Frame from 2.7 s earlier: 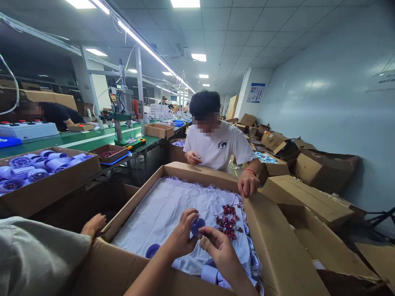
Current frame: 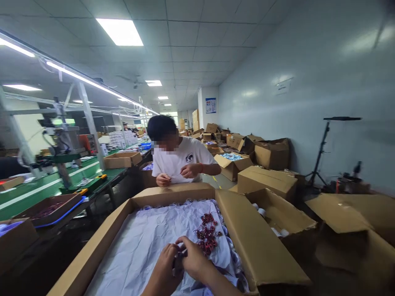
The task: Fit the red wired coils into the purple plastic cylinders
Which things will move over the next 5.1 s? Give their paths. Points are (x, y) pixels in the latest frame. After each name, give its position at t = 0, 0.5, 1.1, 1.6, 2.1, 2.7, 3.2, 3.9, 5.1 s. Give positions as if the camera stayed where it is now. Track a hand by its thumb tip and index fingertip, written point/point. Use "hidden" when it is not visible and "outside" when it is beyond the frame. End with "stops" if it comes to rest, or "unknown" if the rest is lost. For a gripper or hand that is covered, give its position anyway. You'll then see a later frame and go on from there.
purple plastic cylinder: (179, 257) (246, 210) (262, 204) stops
purple plastic cylinder: hidden hidden (132, 267) (126, 282) (162, 274) (170, 283) (171, 291) (168, 288) (166, 258)
red wired coil: hidden hidden hidden hidden (203, 252) (184, 259) (187, 261) (194, 251) (198, 266)
right hand: (181, 265)/(172, 248) (251, 203)/(251, 207) (216, 220)/(214, 226) (207, 261)/(202, 261) (208, 259)/(198, 256) (186, 253)/(183, 250) (187, 262)/(190, 257) (190, 252)/(192, 247) (197, 275)/(193, 265)

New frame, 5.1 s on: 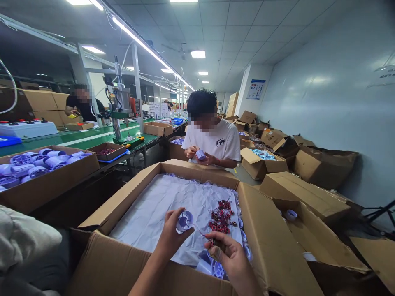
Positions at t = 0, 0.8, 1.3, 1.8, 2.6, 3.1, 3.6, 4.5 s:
purple plastic cylinder: (184, 221) (185, 228) (186, 238) (188, 239) (188, 235) (203, 236) (306, 221) hidden
red wired coil: (212, 242) (198, 247) (189, 237) (191, 237) hidden hidden hidden hidden
left hand: (189, 229)/(185, 211) (186, 232)/(186, 216) (187, 236)/(191, 228) (193, 238)/(196, 229) (187, 237)/(195, 230) (205, 240)/(212, 233) (203, 256)/(226, 247) (207, 233)/(217, 225)
right hand: (210, 248)/(206, 238) (194, 252)/(191, 241) (195, 239)/(185, 235) (194, 238)/(190, 227) (191, 235)/(186, 226) (205, 240)/(200, 219) (309, 217)/(315, 225) (223, 252)/(216, 240)

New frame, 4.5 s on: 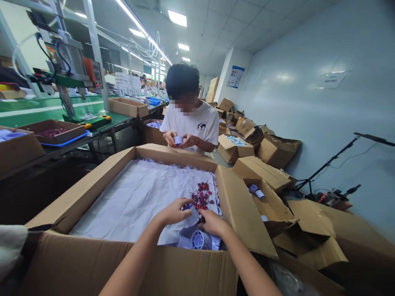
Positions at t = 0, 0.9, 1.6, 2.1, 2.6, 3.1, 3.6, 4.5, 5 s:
purple plastic cylinder: (190, 216) (173, 219) (177, 219) (176, 216) (174, 208) (175, 205) (169, 202) (179, 204) (179, 207)
red wired coil: hidden (202, 218) (192, 207) (194, 205) (198, 204) (192, 195) (210, 197) (194, 218) (192, 216)
left hand: (188, 214)/(197, 206) (185, 205)/(183, 215) (190, 215)/(195, 207) (191, 209)/(184, 213) (187, 206)/(181, 209) (185, 206)/(181, 198) (177, 199)/(165, 191) (177, 210)/(179, 194) (181, 209)/(179, 199)
right hand: (201, 227)/(195, 219) (201, 228)/(198, 221) (194, 204)/(194, 201) (197, 201)/(196, 199) (199, 195)/(197, 199) (191, 200)/(189, 192) (212, 197)/(213, 195) (195, 221)/(193, 216) (193, 217)/(190, 213)

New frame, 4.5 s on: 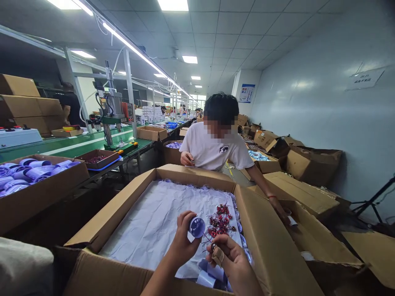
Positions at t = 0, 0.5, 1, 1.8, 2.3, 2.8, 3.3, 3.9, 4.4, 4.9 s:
purple plastic cylinder: (197, 228) (197, 231) (199, 238) (199, 238) (198, 238) (200, 234) (298, 223) hidden hidden hidden
purple plastic cylinder: hidden hidden hidden hidden hidden hidden hidden (211, 222) (186, 206) (186, 206)
red wired coil: (214, 247) (210, 244) (204, 239) hidden hidden hidden hidden hidden hidden hidden
left hand: (195, 235)/(196, 217) (199, 234)/(197, 222) (200, 237)/(201, 229) (202, 238)/(200, 231) (201, 237)/(201, 229) (198, 235)/(203, 228) (216, 286)/(231, 267) (202, 235)/(206, 221) (206, 291)/outside (214, 257)/(221, 252)
right hand: (214, 250)/(212, 244) (212, 244)/(209, 240) (201, 240)/(199, 233) (201, 233)/(203, 225) (200, 234)/(198, 222) (198, 233)/(197, 215) (300, 219)/(304, 223) (237, 221)/(234, 216) (212, 249)/(204, 238) (211, 234)/(205, 230)

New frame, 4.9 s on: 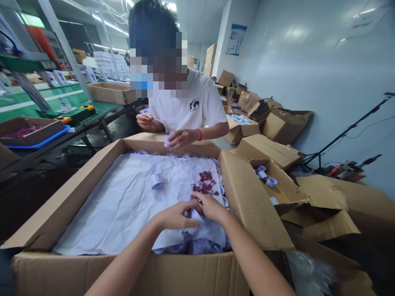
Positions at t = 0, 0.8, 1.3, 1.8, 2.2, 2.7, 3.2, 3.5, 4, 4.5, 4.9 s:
purple plastic cylinder: (194, 216) (184, 204) (181, 202) (184, 199) (171, 189) (174, 191) (178, 193) (179, 194) (183, 198) (183, 203) (185, 204)
red wired coil: hidden (198, 198) (199, 190) (202, 188) (212, 200) (189, 214) (186, 215) (188, 205) (185, 201) (184, 204) hidden
left hand: (196, 226)/(203, 219) (192, 201)/(194, 202) (191, 191)/(190, 195) (193, 211)/(189, 190) (173, 179)/(171, 181) (171, 180)/(174, 186) (173, 180)/(178, 182) (177, 183)/(178, 185) (181, 185)/(184, 196) (184, 186)/(189, 200) (187, 188)/(191, 198)
right hand: (193, 203)/(187, 199) (197, 190)/(192, 194) (197, 190)/(198, 183) (202, 189)/(200, 183) (215, 204)/(209, 197) (186, 223)/(186, 216) (183, 221)/(183, 215) (185, 208)/(182, 206) (186, 204)/(181, 200) (185, 204)/(179, 203) (188, 204)/(185, 195)

